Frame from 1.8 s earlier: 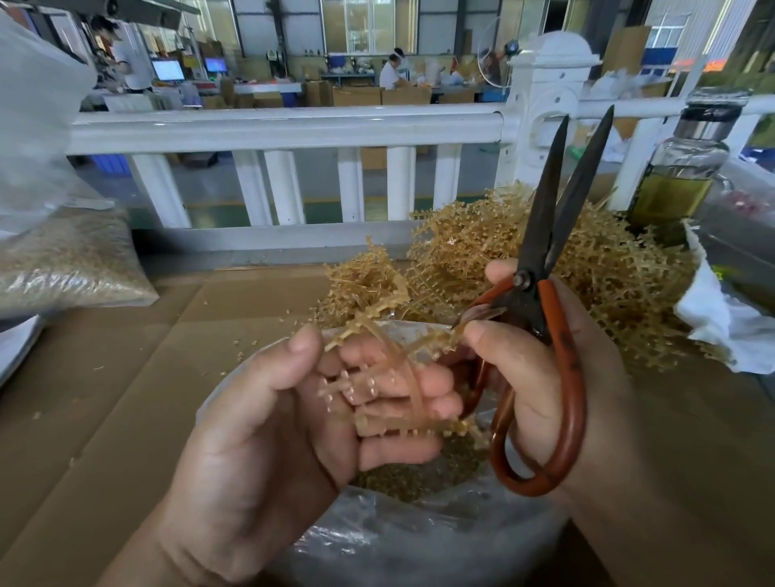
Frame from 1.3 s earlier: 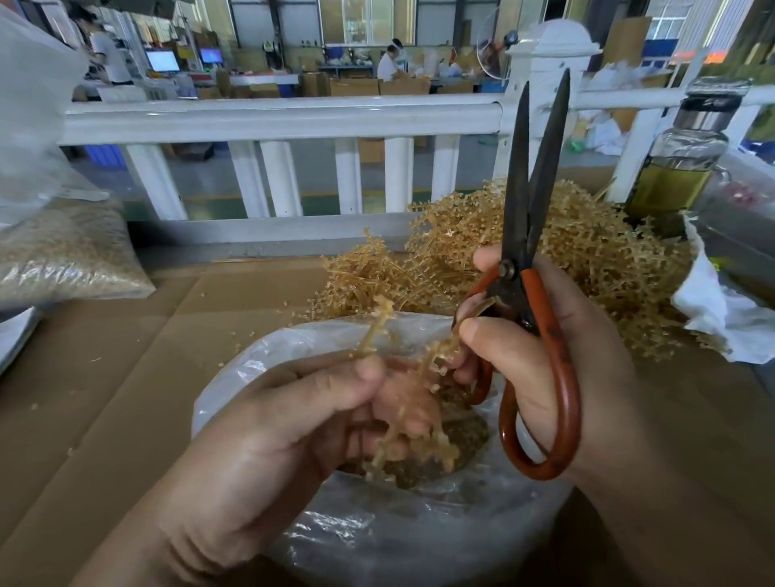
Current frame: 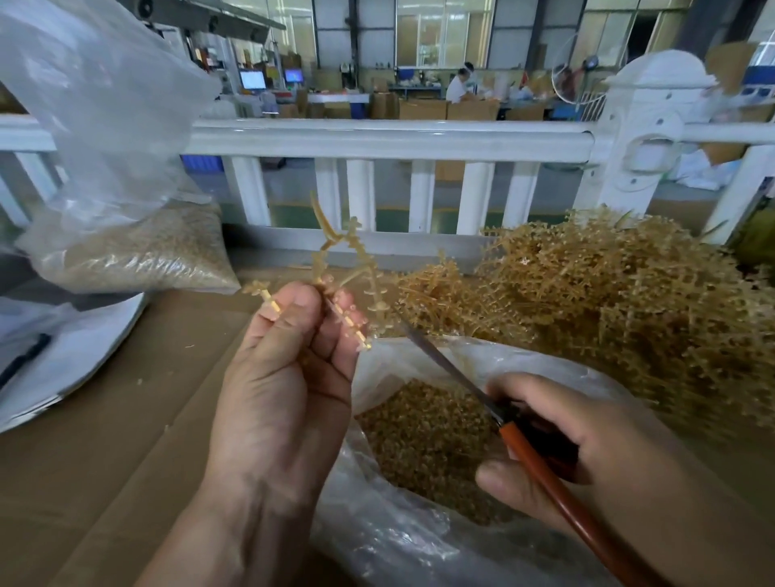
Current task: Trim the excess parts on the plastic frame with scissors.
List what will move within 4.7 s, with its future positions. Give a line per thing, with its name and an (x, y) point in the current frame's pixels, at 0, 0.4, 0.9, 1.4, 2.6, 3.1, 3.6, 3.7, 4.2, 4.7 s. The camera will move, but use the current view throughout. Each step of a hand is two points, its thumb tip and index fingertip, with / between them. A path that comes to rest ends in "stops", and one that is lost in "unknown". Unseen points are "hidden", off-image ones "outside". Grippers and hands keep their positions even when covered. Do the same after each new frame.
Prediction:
red-handled scissors: (509, 424) (483, 435) (484, 428) (490, 421) (589, 350) (609, 340) (533, 398) (523, 409) (517, 419) (520, 416)
amber branched plastic frame: (333, 272) (318, 268) (327, 269) (349, 283) (460, 330) (492, 337) (354, 283) (351, 281) (356, 281) (357, 280)
left hand: (318, 292)/(312, 291) (306, 287)/(304, 276) (315, 291)/(309, 287) (352, 300)/(343, 281) (436, 354)/(425, 331) (548, 433)/(495, 371) (362, 308)/(347, 304) (362, 307)/(347, 303) (374, 314)/(357, 317) (375, 311)/(363, 319)
right hand: (486, 497)/(464, 366) (456, 523)/(443, 402) (451, 507)/(454, 388) (458, 497)/(459, 409) (519, 378)/(548, 320) (534, 381)/(563, 309) (516, 471)/(488, 356) (511, 490)/(478, 368) (495, 498)/(477, 386) (505, 495)/(484, 389)

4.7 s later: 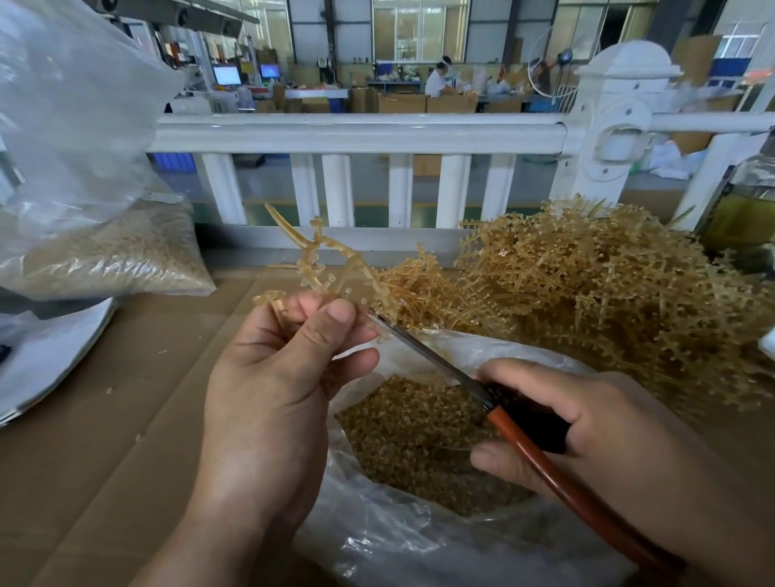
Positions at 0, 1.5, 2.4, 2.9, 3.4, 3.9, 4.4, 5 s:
amber branched plastic frame: (327, 276) (327, 276) (334, 277) (335, 276) (350, 280) (351, 281) (349, 281) (341, 279)
left hand: (347, 306)/(334, 315) (344, 309)/(330, 315) (353, 315)/(337, 313) (355, 314)/(340, 315) (367, 319)/(353, 320) (367, 323)/(353, 322) (363, 321)/(354, 323) (360, 316)/(341, 316)
right hand: (480, 485)/(460, 380) (479, 462)/(467, 400) (481, 463)/(476, 372) (480, 456)/(473, 369) (478, 467)/(462, 383) (480, 462)/(466, 368) (479, 457)/(476, 374) (479, 462)/(469, 394)

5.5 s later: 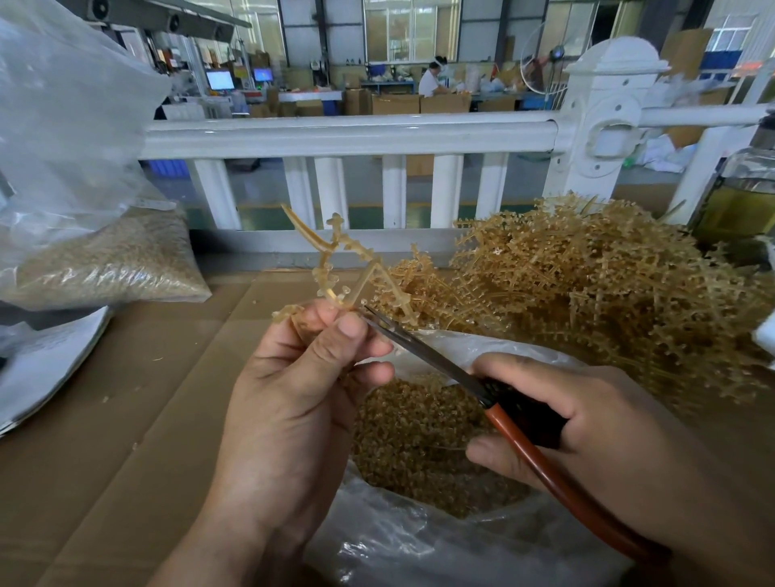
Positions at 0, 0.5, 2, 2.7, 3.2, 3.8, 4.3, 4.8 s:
left hand: (367, 330)/(344, 326) (367, 336)/(350, 328) (376, 334)/(363, 325) (364, 331)/(351, 326) (353, 322)/(334, 324) (357, 326)/(342, 326) (355, 324)/(343, 321) (350, 324)/(341, 318)
right hand: (474, 471)/(458, 390) (473, 476)/(452, 377) (483, 471)/(462, 391) (480, 453)/(469, 380) (478, 456)/(466, 384) (481, 455)/(463, 375) (478, 470)/(463, 393) (458, 457)/(452, 382)

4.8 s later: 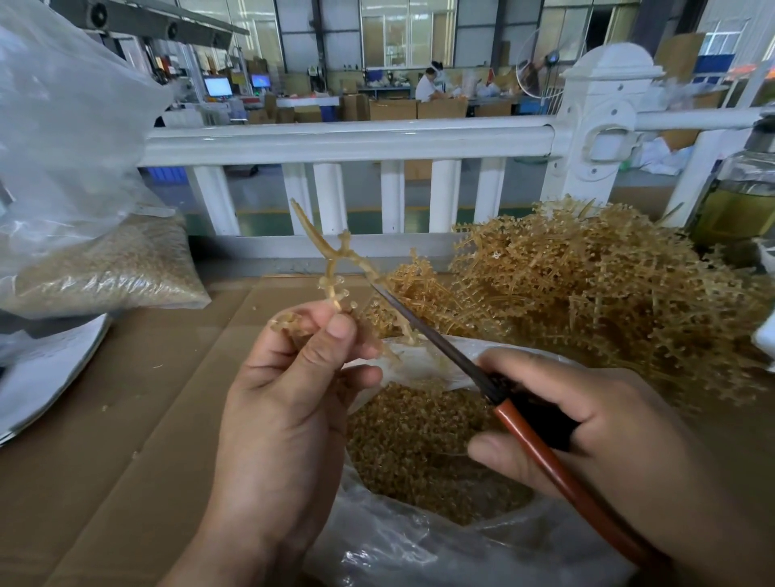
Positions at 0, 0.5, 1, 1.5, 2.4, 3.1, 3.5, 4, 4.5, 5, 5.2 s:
red-handled scissors: (503, 402) (480, 410) (479, 409) (481, 408) (483, 409) (475, 412) (474, 411) (475, 407) (477, 406) (481, 407) (464, 412)
amber branched plastic frame: (338, 290) (331, 294) (323, 292) (338, 297) (338, 299) (342, 299) (346, 296) (342, 296) (345, 297) (349, 307) (336, 307)
left hand: (350, 331)/(341, 325) (347, 327)/(335, 328) (349, 330)/(332, 319) (357, 335)/(341, 328) (354, 333)/(342, 323) (357, 336)/(343, 322) (365, 339)/(351, 326) (361, 342)/(347, 325) (366, 343)/(349, 327) (354, 321)/(349, 324) (342, 325)/(345, 327)
right hand: (460, 465)/(453, 388) (451, 472)/(447, 366) (464, 470)/(444, 385) (458, 468)/(448, 365) (461, 456)/(454, 379) (449, 479)/(443, 397) (445, 471)/(439, 381) (451, 481)/(440, 398) (452, 467)/(446, 377) (456, 448)/(456, 382) (435, 467)/(437, 389)

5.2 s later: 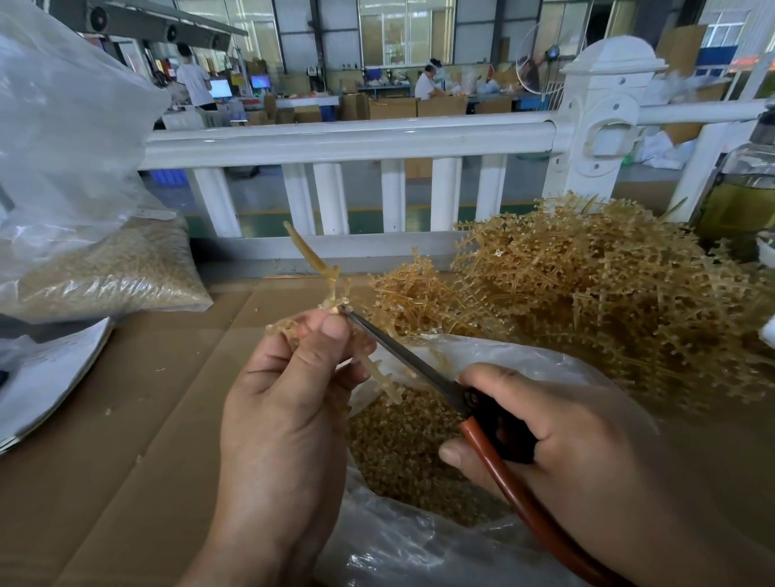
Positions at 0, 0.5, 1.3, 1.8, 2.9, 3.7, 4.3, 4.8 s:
red-handled scissors: (467, 415) (471, 415) (464, 413) (463, 416) (459, 421) (461, 416) (512, 359) (521, 349)
amber branched plastic frame: (337, 310) (336, 309) (342, 314) (338, 313) (337, 313) (335, 313) (374, 337) (428, 372)
left hand: (343, 327)/(346, 330) (340, 325)/(351, 325) (345, 334)/(346, 312) (343, 330)/(351, 324) (339, 326)/(352, 326) (340, 326)/(352, 331) (368, 330)/(360, 341) (392, 342)/(427, 344)
right hand: (439, 472)/(440, 391) (441, 463)/(444, 375) (432, 477)/(438, 381) (443, 474)/(440, 372) (428, 482)/(432, 397) (434, 467)/(446, 391) (518, 402)/(464, 338) (470, 404)/(472, 327)

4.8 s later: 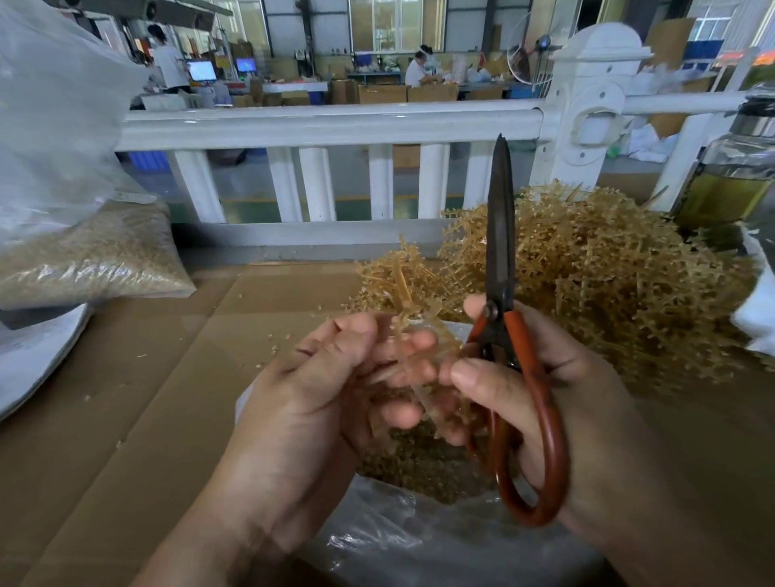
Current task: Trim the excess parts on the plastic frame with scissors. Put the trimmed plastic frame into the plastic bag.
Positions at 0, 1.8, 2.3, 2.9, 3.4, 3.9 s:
red-handled scissors: (500, 327) (517, 313) (522, 310) (479, 335) (524, 305) (522, 302)
amber branched plastic frame: (409, 351) (323, 300) (175, 296) (191, 303) stops
amber branched plastic frame: hidden hidden hidden hidden (411, 276) (424, 261)
left hand: (374, 321)/(410, 326) (308, 303)/(321, 285) (104, 296)/(189, 312) (371, 310)/(354, 286) (397, 297)/(401, 299) (406, 229)/(406, 237)
right hand: (449, 380)/(454, 307) (471, 370)/(479, 290) (488, 360)/(484, 291) (443, 368)/(458, 316) (490, 345)/(486, 278) (495, 347)/(490, 276)

